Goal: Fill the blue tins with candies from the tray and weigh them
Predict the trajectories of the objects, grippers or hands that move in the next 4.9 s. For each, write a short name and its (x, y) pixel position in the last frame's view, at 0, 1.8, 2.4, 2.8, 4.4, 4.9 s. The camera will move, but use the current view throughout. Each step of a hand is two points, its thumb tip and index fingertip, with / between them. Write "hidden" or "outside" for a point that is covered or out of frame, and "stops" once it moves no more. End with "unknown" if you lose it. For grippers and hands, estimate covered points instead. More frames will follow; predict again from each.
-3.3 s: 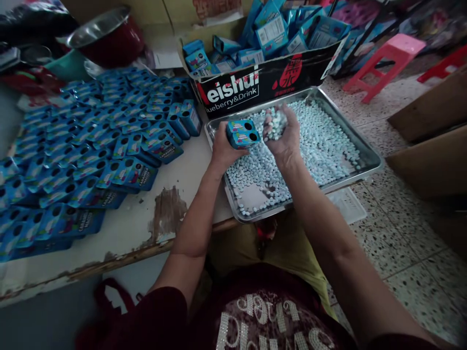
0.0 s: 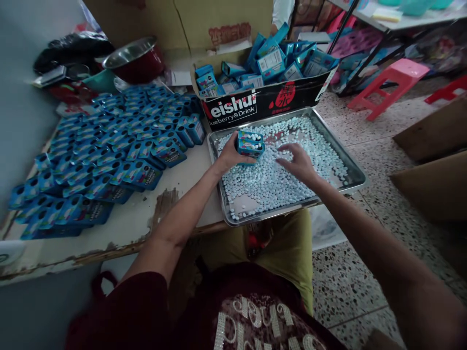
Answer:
pair of blue tins: (250, 146) (246, 153) (246, 159) (245, 163) (235, 158) (217, 163)
left hand: (256, 162)/(244, 138) (254, 171)/(241, 147) unknown
right hand: (270, 158)/(271, 150) (278, 157)/(281, 141) (265, 139)/(265, 150) (274, 108)/(262, 129) (284, 145)/(284, 146) (284, 147)/(282, 144)

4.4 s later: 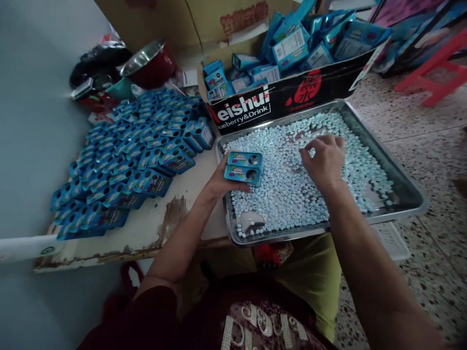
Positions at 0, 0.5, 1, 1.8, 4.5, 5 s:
pair of blue tins: (244, 168) (221, 176) (180, 200) (174, 190) (183, 173) (183, 173)
blue tin: (216, 79) (216, 79) (216, 79) (216, 79) (218, 83) (224, 88)
left hand: (252, 191)/(245, 155) (234, 201)/(223, 163) (191, 213)/(183, 183) (189, 193)/(172, 185) (213, 77)/(209, 66) (225, 113)/(224, 90)

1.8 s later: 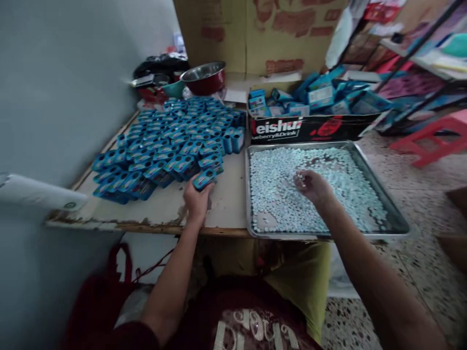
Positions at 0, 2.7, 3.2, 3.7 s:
pair of blue tins: (204, 179) (216, 167) stops
blue tin: (258, 101) (258, 107) (259, 111) (262, 96)
blue tin: hidden hidden (294, 112) (301, 104)
left hand: (214, 186)/(201, 175) (257, 102)/(257, 94) (254, 130)/(258, 113) (269, 101)/(263, 92)
right hand: (294, 171)/(299, 175) (334, 146)/(330, 147) (300, 124)/(297, 116) (302, 116)/(302, 89)

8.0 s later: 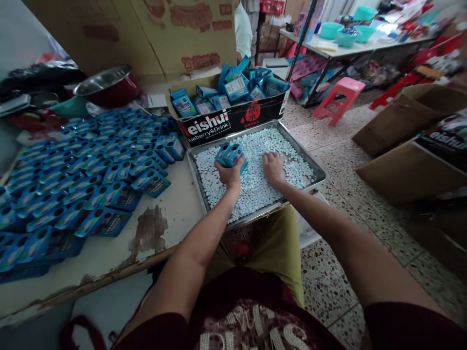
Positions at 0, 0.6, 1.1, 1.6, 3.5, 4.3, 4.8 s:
blue tin: hidden (241, 144) (226, 168) (224, 168) (238, 165) (228, 163) (221, 166)
blue tin: hidden (249, 150) (228, 162) (225, 161) (240, 158) (230, 153) (222, 157)
right hand: (263, 155)/(260, 155) (271, 153)/(269, 152) (253, 137)/(249, 138) (248, 128)/(239, 135) (271, 142)/(272, 143) (259, 120)/(242, 136) (245, 190)/(243, 171)

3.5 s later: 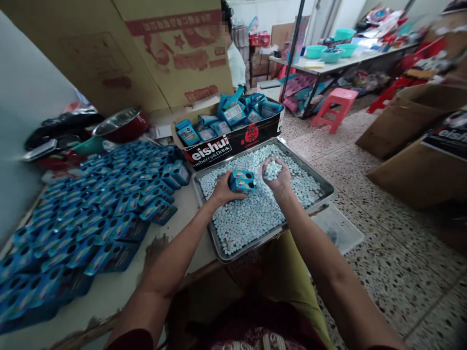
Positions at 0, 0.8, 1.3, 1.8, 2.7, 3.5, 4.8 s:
blue tin: (242, 185) (232, 183) (225, 187) (226, 187) (224, 190) (223, 195) (222, 199)
blue tin: (244, 177) (233, 173) (226, 178) (227, 178) (224, 179) (224, 185) (224, 187)
left hand: (247, 197)/(236, 174) (242, 190)/(228, 176) (232, 196)/(221, 179) (234, 196)/(220, 181) (231, 199)/(220, 180) (228, 208)/(220, 186) (226, 212)/(224, 186)
right hand: (272, 159)/(274, 160) (258, 144)/(243, 158) (251, 209)/(248, 189) (247, 152)/(246, 161) (242, 196)/(243, 176) (242, 156)/(242, 164) (249, 177)/(249, 170)

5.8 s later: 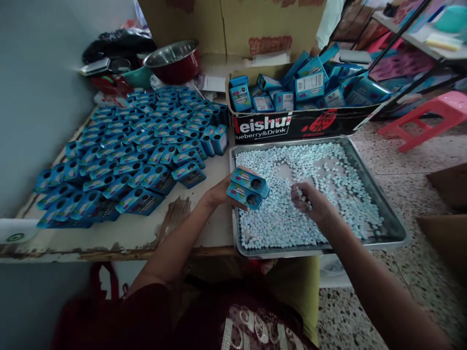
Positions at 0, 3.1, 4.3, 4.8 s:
blue tin: hidden (179, 173) (200, 177) (200, 177)
blue tin: hidden hidden (306, 92) (312, 74)

